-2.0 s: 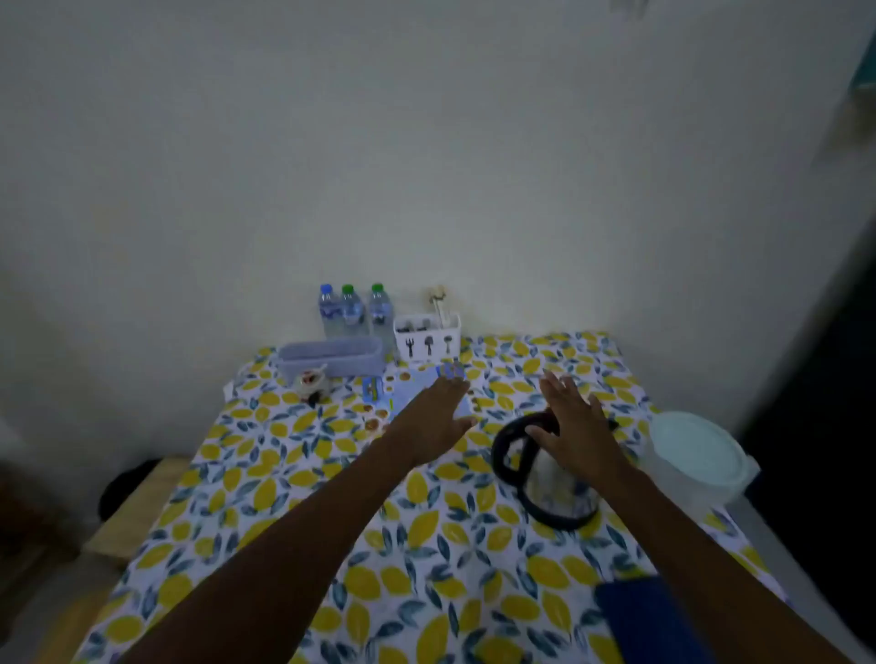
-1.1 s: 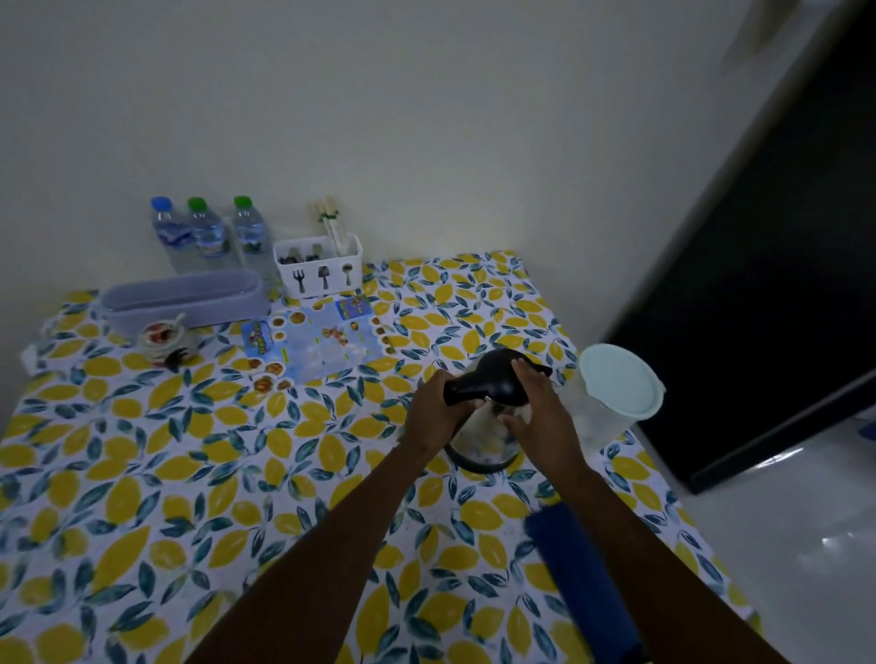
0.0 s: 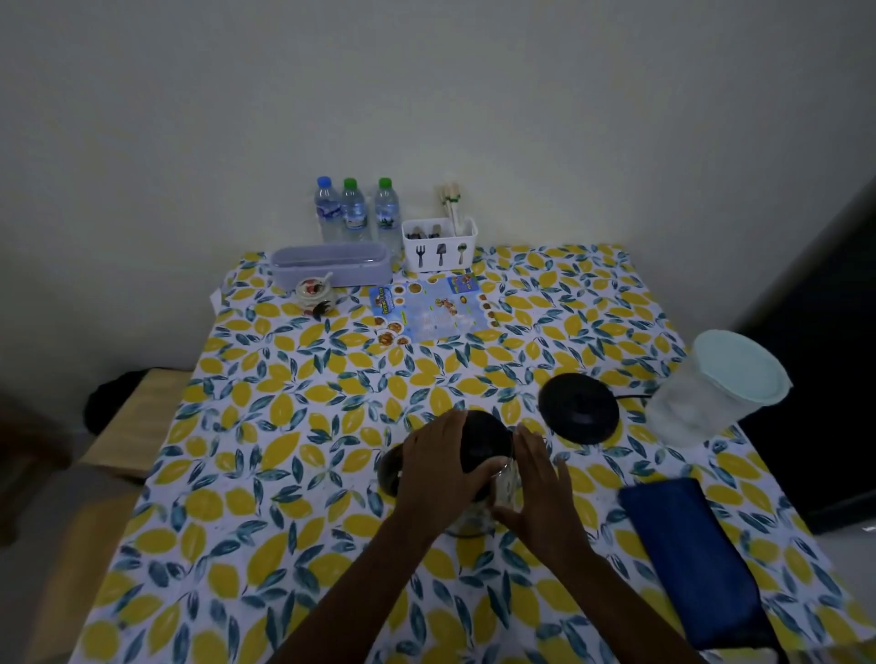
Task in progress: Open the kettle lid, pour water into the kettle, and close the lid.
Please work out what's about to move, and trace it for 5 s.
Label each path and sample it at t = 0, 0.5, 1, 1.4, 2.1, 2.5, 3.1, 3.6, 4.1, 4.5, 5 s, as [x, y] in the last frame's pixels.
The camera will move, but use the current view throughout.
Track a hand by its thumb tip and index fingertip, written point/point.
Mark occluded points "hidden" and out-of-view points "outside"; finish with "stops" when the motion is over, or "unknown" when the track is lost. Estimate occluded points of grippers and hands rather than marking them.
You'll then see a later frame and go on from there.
translucent pitcher with mint lid: [714, 389] [714, 389] [714, 389] [714, 389] [716, 395] [713, 397] [627, 412] [577, 419] [574, 417] stops
left hand: [505, 455]/[463, 411] [409, 425]/[413, 402] [531, 417]/[520, 378] [725, 413]/[712, 376] [738, 427]/[739, 378] [730, 426]/[733, 377] [667, 452]/[651, 367] [602, 460]/[549, 383] [591, 457]/[551, 408] [588, 452]/[542, 409] [579, 449]/[532, 399]
right hand: [483, 505]/[516, 432] [484, 506]/[515, 433] [556, 478]/[579, 422] [815, 439]/[803, 430] [778, 383]/[760, 393] [769, 388]/[765, 395] [666, 367]/[686, 386] [586, 366]/[631, 371] [562, 366]/[596, 365] [558, 361]/[592, 360] [556, 360]/[592, 356]

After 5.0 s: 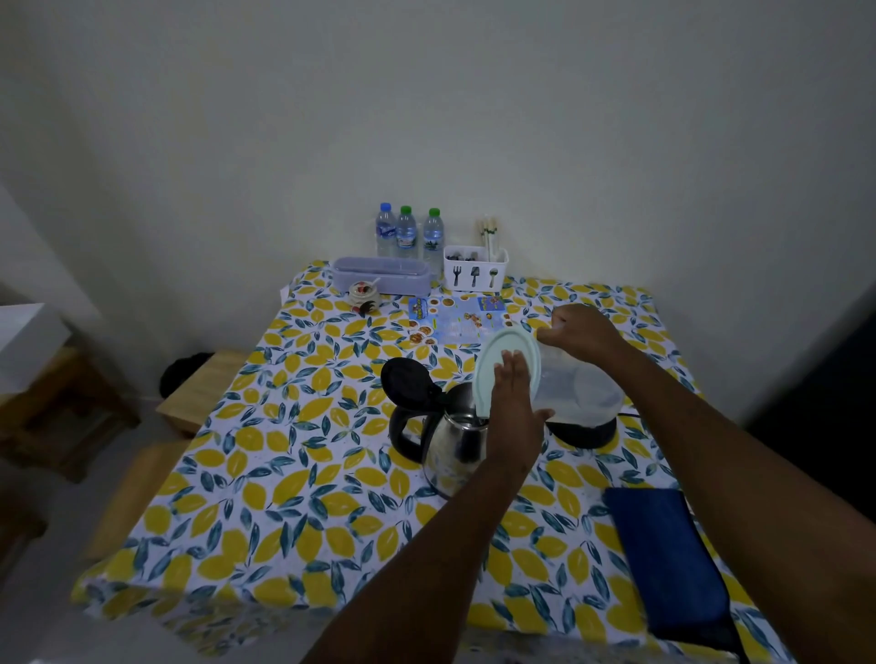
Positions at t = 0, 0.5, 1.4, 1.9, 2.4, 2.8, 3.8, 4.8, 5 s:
steel electric kettle with black lid and handle: [456, 441] [456, 441] [456, 441] [456, 441] [456, 441] [456, 441] [466, 439] [478, 445] [484, 447]
translucent pitcher with mint lid: [549, 383] [549, 374] [661, 419] [696, 411] [710, 412] stops
left hand: [549, 407]/[509, 350] [551, 399]/[513, 339] [660, 437]/[679, 385] [690, 457]/[712, 405] [712, 441]/[726, 408] [698, 428]/[709, 404] [420, 398]/[408, 361] [478, 447]/[487, 417] [488, 433]/[492, 417]
right hand: [541, 338]/[567, 334] [542, 327]/[568, 325] [712, 394]/[724, 412] [749, 396]/[766, 412] [771, 397]/[757, 403] [725, 457]/[754, 440] [470, 464]/[512, 400] [479, 455]/[518, 403] [493, 462]/[526, 406]

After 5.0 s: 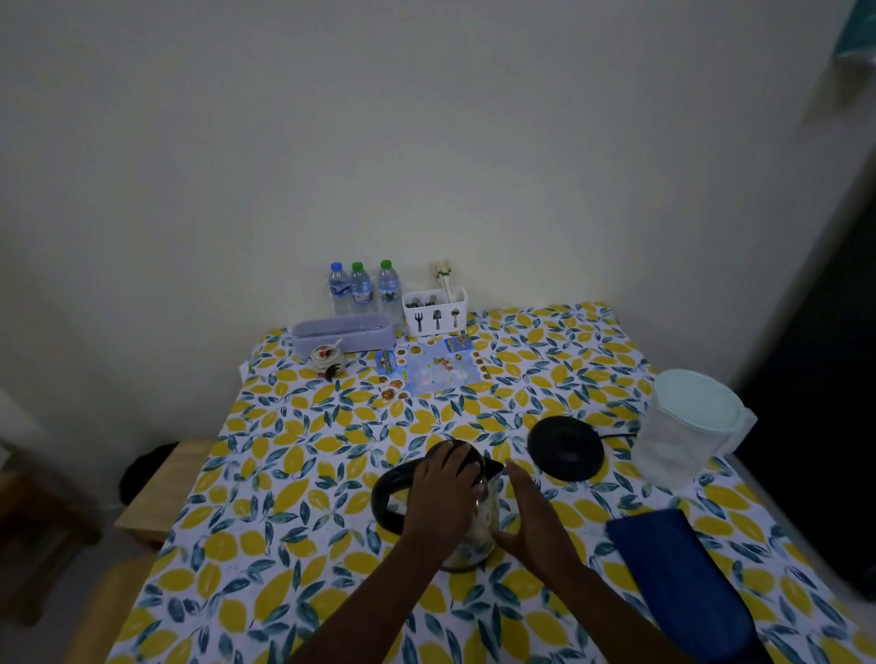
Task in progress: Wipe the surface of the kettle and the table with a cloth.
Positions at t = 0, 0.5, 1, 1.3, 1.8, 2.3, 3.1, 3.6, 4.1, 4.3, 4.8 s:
steel electric kettle with black lid and handle: [474, 509] [467, 499] [467, 499] [467, 499] [467, 499] [451, 507] [452, 504] [460, 499] stops
dark blue cloth: [682, 586] [682, 586] [676, 591] [667, 585] [554, 479] [476, 474] [483, 468] [498, 482] [491, 520] [481, 535] [478, 563]
left hand: [474, 497]/[476, 477] [584, 530]/[581, 505] [617, 548]/[606, 532] [596, 538]/[590, 520] [489, 467]/[473, 443] [446, 494]/[413, 458] [453, 482]/[420, 457] [463, 477]/[438, 444] [458, 479]/[434, 443] stops
right hand: [485, 528]/[508, 459] [608, 553]/[620, 514] [650, 594]/[650, 554] [647, 569]/[638, 537] [549, 456]/[542, 425] [442, 442]/[439, 433] [456, 429]/[466, 450] [484, 441]/[476, 448] [496, 484]/[489, 491] [477, 520]/[500, 510] [471, 558]/[501, 526]

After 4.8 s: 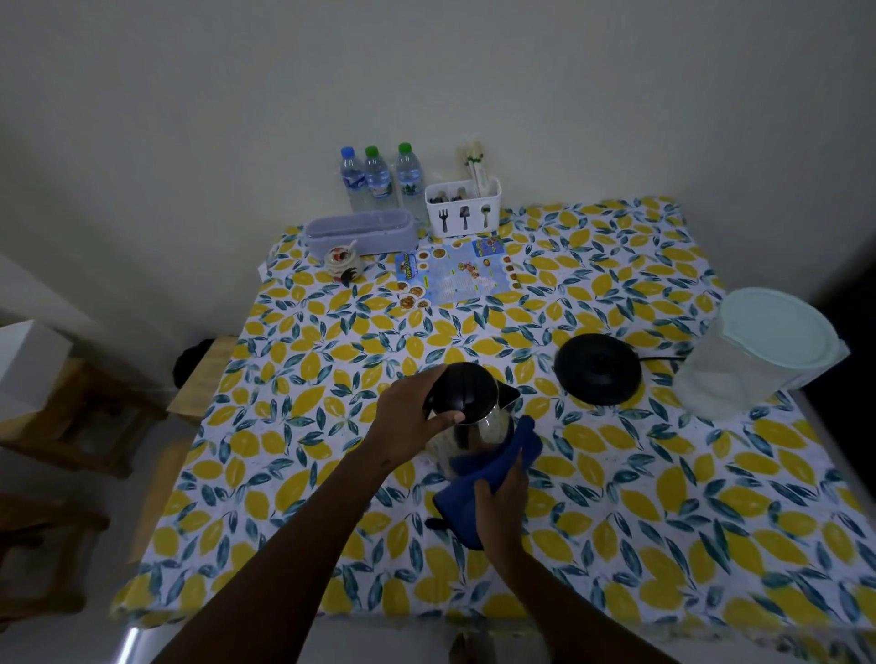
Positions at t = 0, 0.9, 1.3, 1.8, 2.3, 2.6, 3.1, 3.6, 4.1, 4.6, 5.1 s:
steel electric kettle with black lid and handle: [471, 422] [486, 386] [481, 357] stops
dark blue cloth: [487, 483] [574, 454] [563, 440] [546, 442] [475, 473] [483, 518] [522, 483] [592, 482] [524, 526] [712, 526] [736, 521]
left hand: [465, 413]/[441, 365] [458, 381]/[439, 377] [460, 353]/[442, 351] [428, 452]/[404, 416] [413, 560]/[374, 486] [414, 559]/[374, 485] [415, 559]/[374, 486] [414, 558]/[376, 486] [421, 542]/[387, 488] [539, 537]/[527, 487] [585, 527]/[562, 480]
right hand: [480, 480]/[515, 450] [554, 453]/[573, 415] [526, 442]/[546, 409] [523, 459]/[532, 432] [455, 500]/[458, 468] [489, 557]/[468, 513] [504, 507]/[498, 466] [585, 504]/[576, 462] [527, 573]/[502, 532] [675, 535]/[676, 501] [671, 517]/[674, 491]

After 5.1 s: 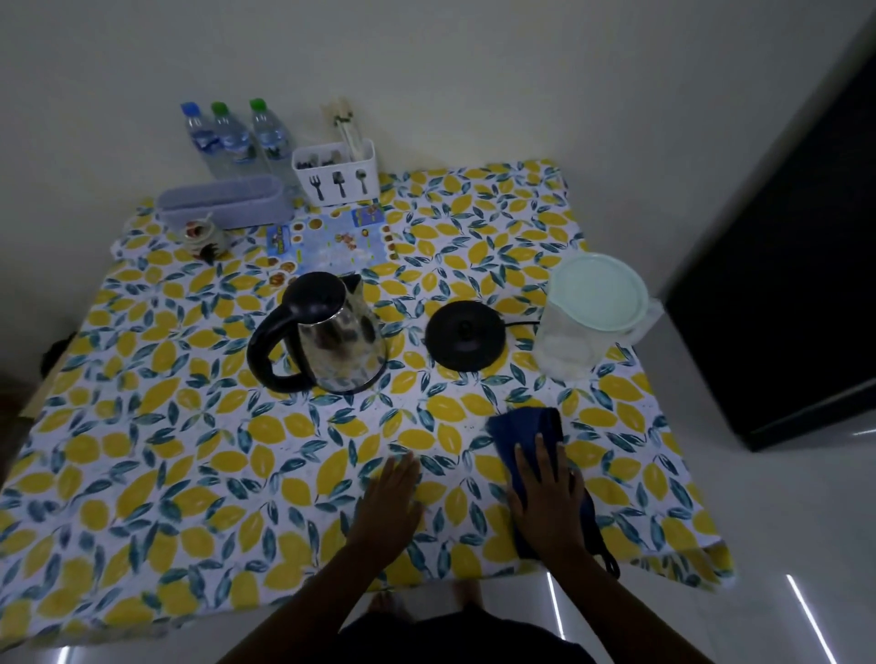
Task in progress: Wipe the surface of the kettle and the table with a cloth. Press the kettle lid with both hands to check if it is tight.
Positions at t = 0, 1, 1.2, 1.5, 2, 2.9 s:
steel electric kettle with black lid and handle: [333, 333] [322, 334] [324, 333] [330, 322] [435, 289] [448, 291]
dark blue cloth: [542, 479] [470, 400] stops
left hand: [425, 497]/[413, 453] [269, 338]/[260, 324] [286, 335]/[278, 332] [298, 320]/[288, 319] [406, 273]/[397, 268] [401, 267]/[391, 238]
right hand: [508, 478]/[519, 452] [313, 343]/[303, 281] [314, 343]/[304, 282] [321, 328]/[322, 266] [424, 298]/[450, 237] [437, 285]/[464, 238]

